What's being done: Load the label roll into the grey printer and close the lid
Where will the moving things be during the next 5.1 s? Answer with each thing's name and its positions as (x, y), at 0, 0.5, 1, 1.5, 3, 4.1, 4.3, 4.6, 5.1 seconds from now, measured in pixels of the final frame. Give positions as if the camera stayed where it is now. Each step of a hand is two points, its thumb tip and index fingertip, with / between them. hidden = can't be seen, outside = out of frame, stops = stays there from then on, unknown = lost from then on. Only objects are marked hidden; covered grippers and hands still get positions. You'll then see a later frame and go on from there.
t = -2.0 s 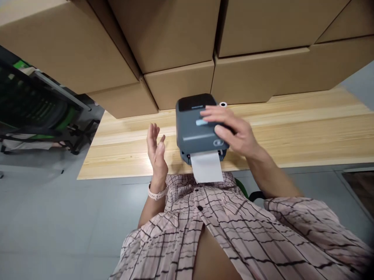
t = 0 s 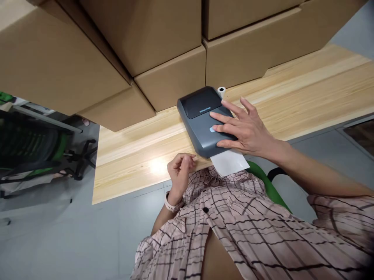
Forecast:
grey label printer: (207, 122) (209, 124) (214, 117) (198, 101) (198, 105) stops
large white label roll: (202, 118) (202, 118) (202, 118) (202, 118) (257, 87) (246, 98) stops
small white paper roll: (221, 93) (221, 93) (221, 93) (221, 93) (221, 93) (222, 87) (256, 65) (206, 126) (206, 127)
left hand: (188, 155)/(194, 161) (211, 156)/(187, 137) (192, 144)/(180, 120) (189, 122)/(177, 114) (191, 133)/(187, 117) (191, 133)/(182, 117) stops
right hand: (215, 148)/(212, 134) (249, 129)/(234, 116) (255, 121)/(238, 93) (199, 38)/outside (256, 105)/(232, 66) (225, 87)/(216, 89) (242, 61)/(213, 74) (205, 129)/(190, 122) (214, 144)/(201, 144)

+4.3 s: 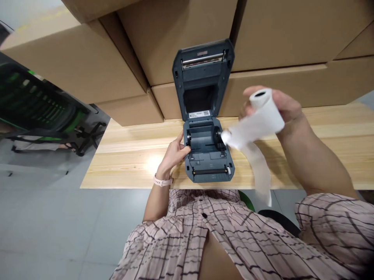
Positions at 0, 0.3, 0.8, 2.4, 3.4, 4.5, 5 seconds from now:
grey label printer: (204, 124) (203, 124) (203, 125) (203, 125) (202, 127) (209, 148) (207, 147)
small white paper roll: (266, 109) (205, 149) (204, 149) (205, 149) (205, 150) hidden hidden
left hand: (189, 150)/(186, 130) (189, 150)/(185, 131) (189, 149)/(185, 130) (195, 144)/(181, 124) (207, 202)/(213, 192) (195, 194)/(202, 178) (208, 186)/(211, 187)
right hand: (252, 102)/(225, 102) (202, 152)/(191, 140) (207, 168)/(195, 164) (227, 180)/(199, 170) (250, 8)/(200, 42) (222, 158)/(207, 133) (227, 165)/(206, 152)

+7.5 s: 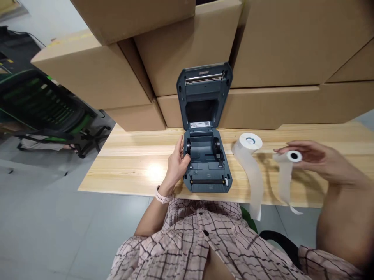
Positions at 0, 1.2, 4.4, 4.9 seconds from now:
large white label roll: (249, 146) (218, 143) (204, 151) (204, 151)
small white paper roll: (290, 159) (263, 162) stops
left hand: (189, 156)/(182, 135) (189, 156)/(184, 135) (214, 202)/(221, 180) (223, 203)/(221, 179)
right hand: (286, 161)/(285, 148) (222, 155)/(213, 140) unknown

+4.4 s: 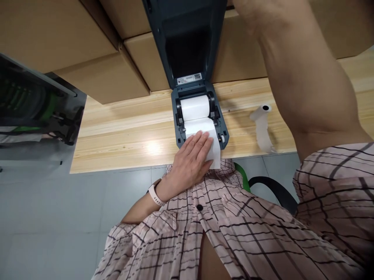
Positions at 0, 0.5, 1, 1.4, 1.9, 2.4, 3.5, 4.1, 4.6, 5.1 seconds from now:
grey label printer: hidden hidden (195, 95) (197, 113) (198, 111) (199, 111) (197, 114) (199, 115) (198, 100) (192, 88)
left hand: (210, 160)/(216, 135) (219, 160)/(216, 137) (216, 169)/(223, 156) (177, 152)/(168, 130) (189, 136)/(174, 111) (183, 148)/(174, 132) (180, 150)/(166, 130) (181, 152)/(171, 129) (163, 116)/(160, 93) (186, 117)/(173, 91)

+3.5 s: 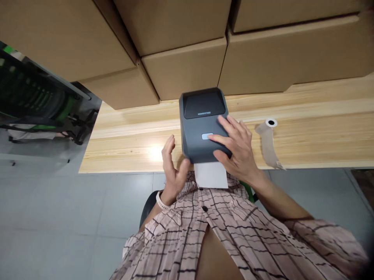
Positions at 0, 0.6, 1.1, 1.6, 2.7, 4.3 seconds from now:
grey label printer: (205, 126) (206, 127) (206, 116) (201, 102) (203, 100) (202, 103)
large white label roll: (202, 121) (202, 121) (202, 121) (202, 121) (258, 91) (236, 97)
small white paper roll: (268, 126) (268, 126) (268, 126) hidden hidden (200, 129)
left hand: (185, 159)/(174, 139) (187, 161)/(178, 138) (172, 127)/(172, 106) (193, 127)/(182, 102) (185, 129)/(186, 110) (186, 129)/(185, 111)
right hand: (212, 150)/(207, 137) (238, 151)/(233, 126) (229, 134)/(249, 74) (211, 15)/outside (250, 104)/(245, 52) (200, 130)/(190, 120)

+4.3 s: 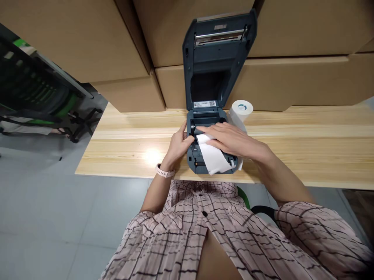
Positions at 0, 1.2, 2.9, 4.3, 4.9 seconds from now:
grey label printer: (209, 115) (208, 115) (209, 114) (210, 136) (213, 136)
left hand: (191, 138)/(191, 121) (194, 136)/(183, 117) (216, 203)/(226, 175) (205, 180)/(206, 177) (192, 183)/(189, 164)
right hand: (206, 141)/(196, 130) (214, 166)/(205, 158) (296, 2)/(227, 24) (229, 150)/(215, 138) (216, 164)/(211, 153)

